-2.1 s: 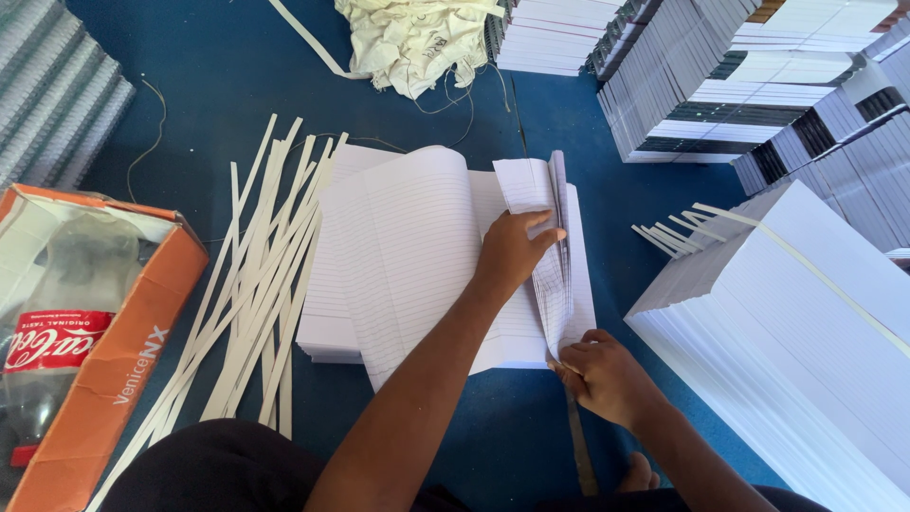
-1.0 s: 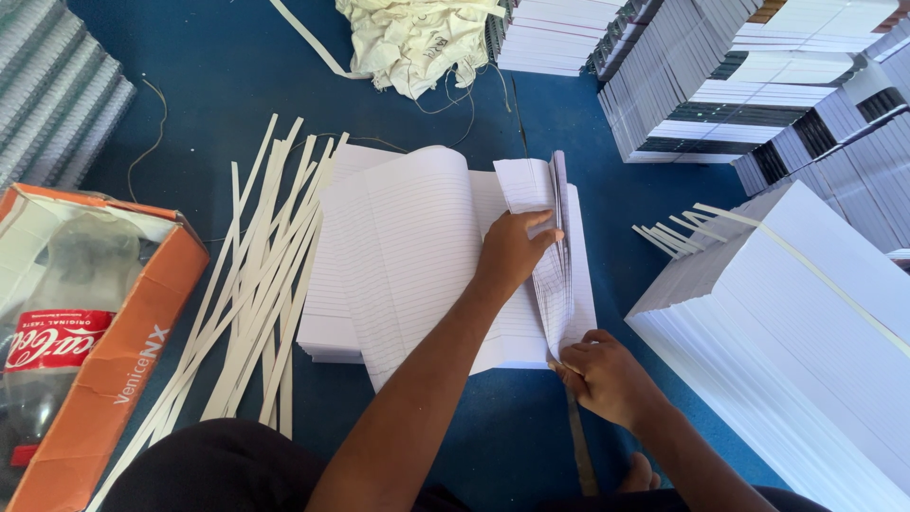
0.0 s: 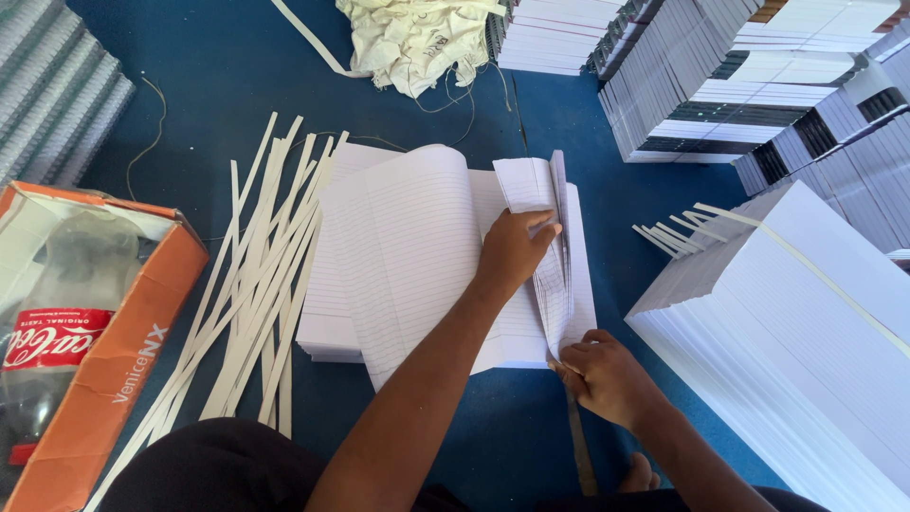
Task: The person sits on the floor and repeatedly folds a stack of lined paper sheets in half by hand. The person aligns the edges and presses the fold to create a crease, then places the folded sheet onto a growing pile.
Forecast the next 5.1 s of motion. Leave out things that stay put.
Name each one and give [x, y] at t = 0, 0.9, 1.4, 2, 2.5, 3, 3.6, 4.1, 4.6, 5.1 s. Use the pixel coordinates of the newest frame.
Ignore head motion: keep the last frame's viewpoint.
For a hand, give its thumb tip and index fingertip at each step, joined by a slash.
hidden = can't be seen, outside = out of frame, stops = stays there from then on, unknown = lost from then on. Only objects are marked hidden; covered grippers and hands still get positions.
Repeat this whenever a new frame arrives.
left hand: [557, 228]/[551, 214] [554, 233]/[551, 206] [552, 229]/[553, 217] [552, 223]/[552, 214] [568, 232]/[548, 218] [564, 232]/[552, 217] [551, 236]/[539, 191] [569, 230]/[549, 215] stops

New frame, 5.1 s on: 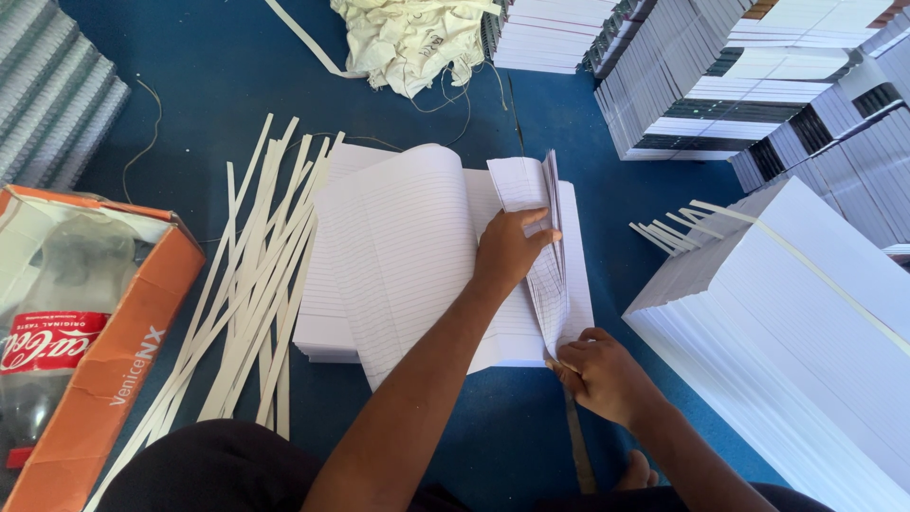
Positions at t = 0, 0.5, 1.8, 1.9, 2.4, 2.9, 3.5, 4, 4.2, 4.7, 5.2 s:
bunch of lined paper sheets: [546, 267] [545, 267] [544, 268] [543, 267] [528, 266] [480, 264] [448, 264] [441, 264] [440, 263] [435, 251] [433, 247]
left hand: [560, 234]/[546, 212] [558, 234]/[547, 211] [554, 225]/[543, 231] [551, 220]/[540, 223] [534, 218]/[522, 235] [478, 214]/[474, 225] [423, 216]/[423, 231] [432, 228]/[393, 198] [438, 230]/[393, 198] [565, 239]/[567, 218] [590, 239]/[588, 235]
right hand: [560, 367]/[560, 376] [560, 369]/[563, 378] [550, 374]/[570, 375] [546, 374]/[578, 371] [570, 355]/[569, 310] [533, 338]/[532, 303] [457, 338]/[486, 279] [444, 338]/[473, 282] [443, 336]/[472, 283] [441, 350]/[468, 291] [454, 367]/[461, 320]

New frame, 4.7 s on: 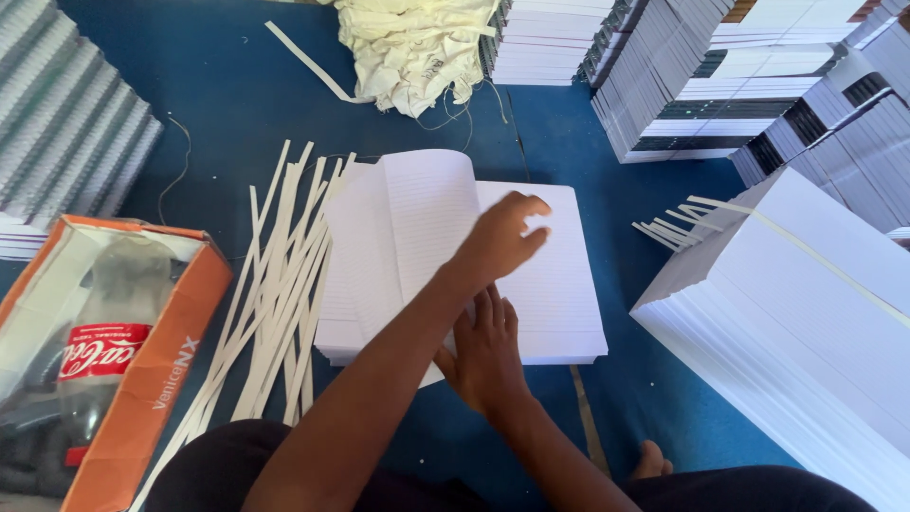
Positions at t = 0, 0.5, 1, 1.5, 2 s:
left hand: [545, 233]/[547, 214] [575, 234]/[575, 231] [564, 247]/[559, 244] stops
right hand: [431, 345]/[455, 288] [442, 359]/[447, 314] [536, 316]/[537, 298] [584, 311]/[599, 306] [597, 299]/[596, 318]

